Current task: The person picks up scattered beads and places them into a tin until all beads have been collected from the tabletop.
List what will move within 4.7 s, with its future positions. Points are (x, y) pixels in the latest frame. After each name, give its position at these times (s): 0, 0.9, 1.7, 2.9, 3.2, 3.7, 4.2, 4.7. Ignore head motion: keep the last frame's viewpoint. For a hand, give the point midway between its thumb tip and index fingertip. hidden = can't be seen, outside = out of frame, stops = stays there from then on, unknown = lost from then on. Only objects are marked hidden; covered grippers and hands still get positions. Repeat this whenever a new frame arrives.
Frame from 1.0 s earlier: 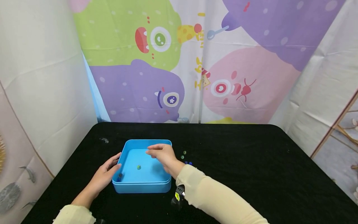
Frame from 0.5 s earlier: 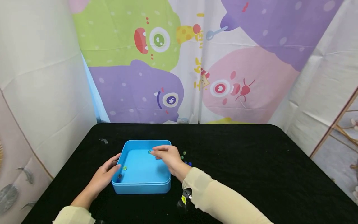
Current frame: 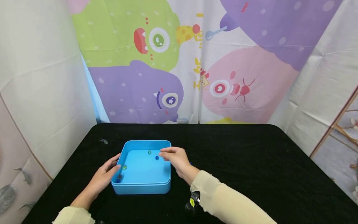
blue glass bead: hidden hidden (196, 176) (195, 176) (194, 172) (190, 167) (184, 163) (178, 159)
right hand: (159, 149) (176, 152) (191, 156) (193, 173) (191, 170) (187, 164) (182, 160) (176, 156)

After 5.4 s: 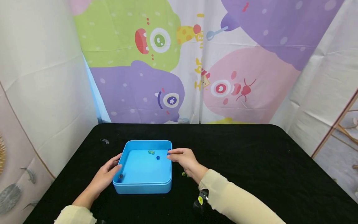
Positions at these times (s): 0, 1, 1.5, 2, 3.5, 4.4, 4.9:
blue glass bead: (168, 154) (152, 151) (161, 151) stops
right hand: (167, 152) (152, 149) (151, 148) (158, 149) (186, 153) (188, 162) (188, 162)

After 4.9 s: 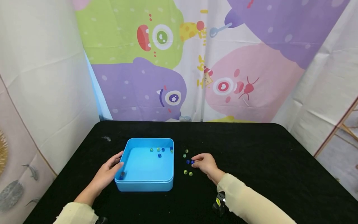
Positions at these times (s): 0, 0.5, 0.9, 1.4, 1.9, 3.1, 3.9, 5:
blue glass bead: (192, 162) (193, 161) (193, 159) (191, 154) (188, 150) (172, 147) (158, 148) (138, 162)
right hand: (190, 161) (191, 159) (191, 157) (188, 152) (185, 149) (170, 144) (156, 145) (153, 144)

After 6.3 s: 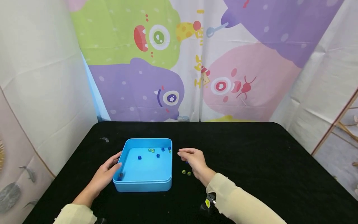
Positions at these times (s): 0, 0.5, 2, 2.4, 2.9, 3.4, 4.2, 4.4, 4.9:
green glass bead: (189, 174) (189, 174) (189, 171) (187, 166) (183, 161) (177, 157) (167, 152) (163, 151) (154, 151)
right hand: (178, 149) (184, 157) (186, 167) (185, 162) (182, 158) (176, 154) (166, 149) (162, 148) (154, 148)

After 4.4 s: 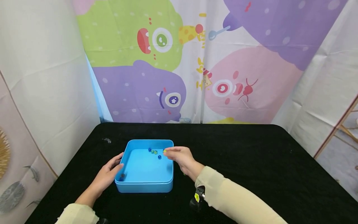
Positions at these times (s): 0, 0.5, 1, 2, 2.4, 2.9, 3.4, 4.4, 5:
green glass bead: (165, 152) (156, 151) (152, 150) (149, 153) stops
right hand: (164, 149) (156, 149) (152, 148) (161, 145) (167, 146) (174, 149) (178, 154) (183, 170) (183, 166)

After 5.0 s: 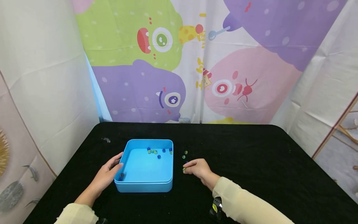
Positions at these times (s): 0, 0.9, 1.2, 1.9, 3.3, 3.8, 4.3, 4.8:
green glass bead: (185, 169) (180, 155) (176, 152) (166, 150) (134, 172) stops
right hand: (182, 166) (178, 151) (175, 148) (165, 147) (152, 145) (159, 144) (168, 147) (179, 150)

